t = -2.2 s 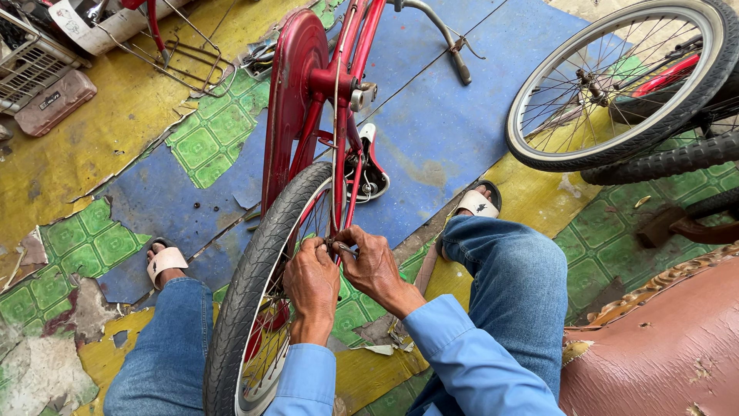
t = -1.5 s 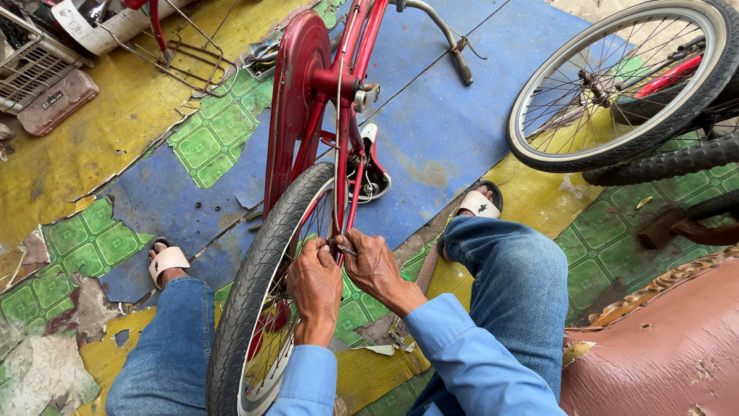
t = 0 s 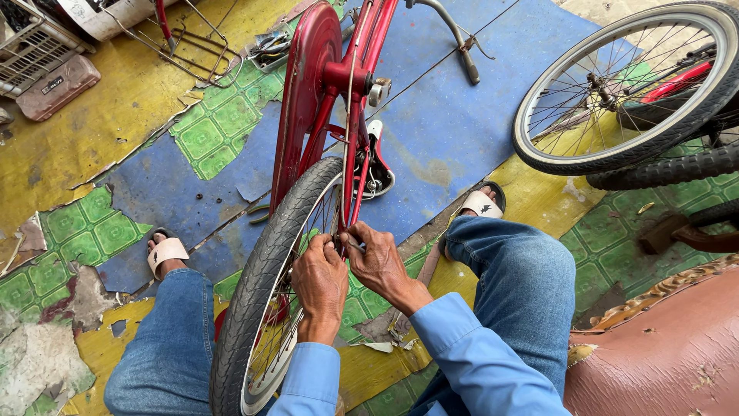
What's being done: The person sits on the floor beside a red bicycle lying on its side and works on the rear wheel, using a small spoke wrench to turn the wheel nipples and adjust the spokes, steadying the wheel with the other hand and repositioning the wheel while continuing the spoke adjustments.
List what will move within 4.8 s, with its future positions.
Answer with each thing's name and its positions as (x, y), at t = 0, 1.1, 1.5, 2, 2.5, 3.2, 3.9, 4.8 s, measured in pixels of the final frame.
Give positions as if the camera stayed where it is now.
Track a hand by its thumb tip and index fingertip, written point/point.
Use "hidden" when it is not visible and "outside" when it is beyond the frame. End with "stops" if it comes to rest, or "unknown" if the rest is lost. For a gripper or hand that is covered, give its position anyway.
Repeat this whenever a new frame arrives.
right hand: (343, 236)/(348, 234) (342, 237)/(347, 234) (344, 230)/(349, 236) (341, 233)/(349, 241) (341, 235)/(348, 242) (342, 238)/(348, 236) (341, 230)/(346, 243) (349, 251)/(344, 248)

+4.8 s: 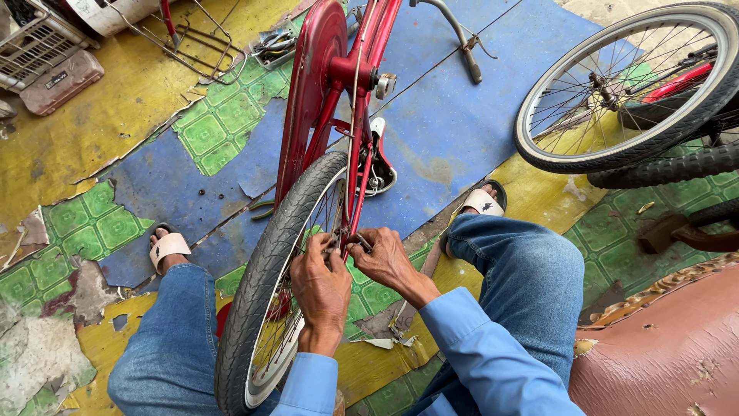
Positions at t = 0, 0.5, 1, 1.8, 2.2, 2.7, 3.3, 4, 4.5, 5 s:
right hand: (352, 245)/(348, 242) (347, 249)/(344, 221) (338, 247)/(342, 220) (342, 242)/(344, 224) (346, 244)/(344, 224) (349, 242)/(341, 224) (344, 232)/(348, 235) stops

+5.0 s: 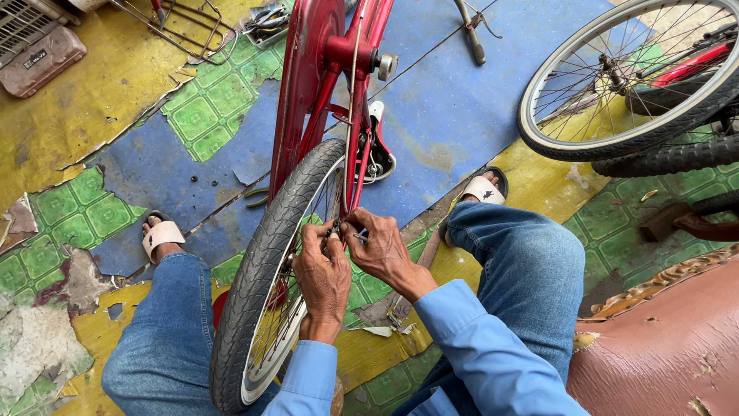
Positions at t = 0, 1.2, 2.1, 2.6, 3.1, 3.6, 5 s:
left hand: (330, 237)/(330, 227) (339, 239)/(331, 227) (339, 252)/(326, 231) (336, 244)/(325, 233) (327, 248)/(319, 225) (341, 249)/(324, 222) (348, 239)/(339, 222)
right hand: (346, 226)/(348, 222) (342, 235)/(341, 213) (352, 222)/(348, 207) (352, 221)/(348, 210) (347, 232)/(344, 215) (347, 234)/(343, 213) (350, 229)/(355, 223)

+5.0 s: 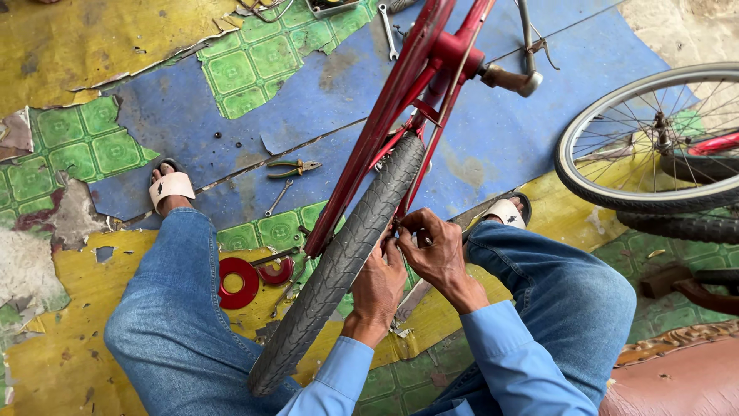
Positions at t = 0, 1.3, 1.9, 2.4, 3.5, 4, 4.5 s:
green-handled screwdriver: (423, 239) (419, 238) (414, 234) (413, 237) (429, 242) (428, 292) hidden
right hand: (401, 230)/(406, 224) (399, 225)/(402, 226) (399, 225)/(402, 225) (396, 226)/(400, 223) (407, 227)/(409, 223) (394, 236)/(396, 236) (399, 235)/(395, 225)

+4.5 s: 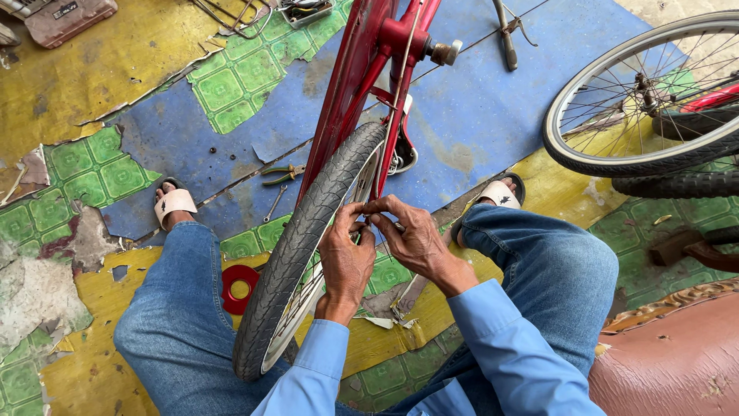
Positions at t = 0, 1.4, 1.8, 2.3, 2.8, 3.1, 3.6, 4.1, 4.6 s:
green-handled screwdriver: hidden (398, 281) (387, 288) (384, 287) (385, 291) (408, 281) (410, 277) (410, 273) (404, 229)
left hand: (369, 227)/(363, 206) (367, 226)/(362, 205) (376, 232)/(366, 207) (378, 232)/(366, 223) (365, 222)/(362, 217) stops
right hand: (372, 218)/(367, 208) (370, 221)/(375, 226) (382, 220)/(387, 224) (387, 219)/(389, 223) (377, 223)/(378, 227) (375, 215)/(375, 220) (379, 212)/(380, 216) stops

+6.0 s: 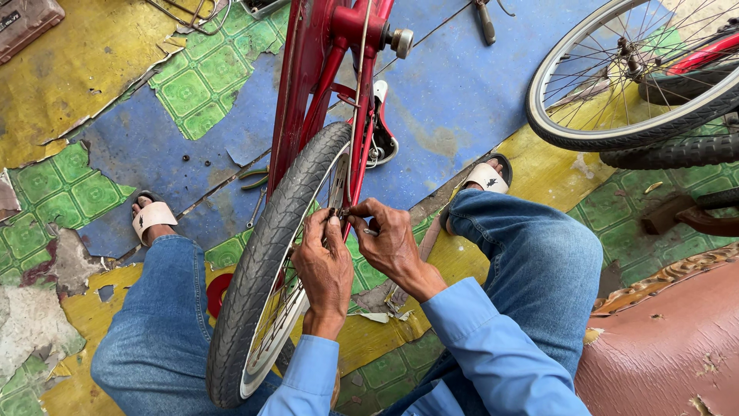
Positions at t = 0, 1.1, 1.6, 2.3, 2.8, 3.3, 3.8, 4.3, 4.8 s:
green-handled screwdriver: (372, 230) (413, 237) (412, 235) (412, 238) (375, 225) stops

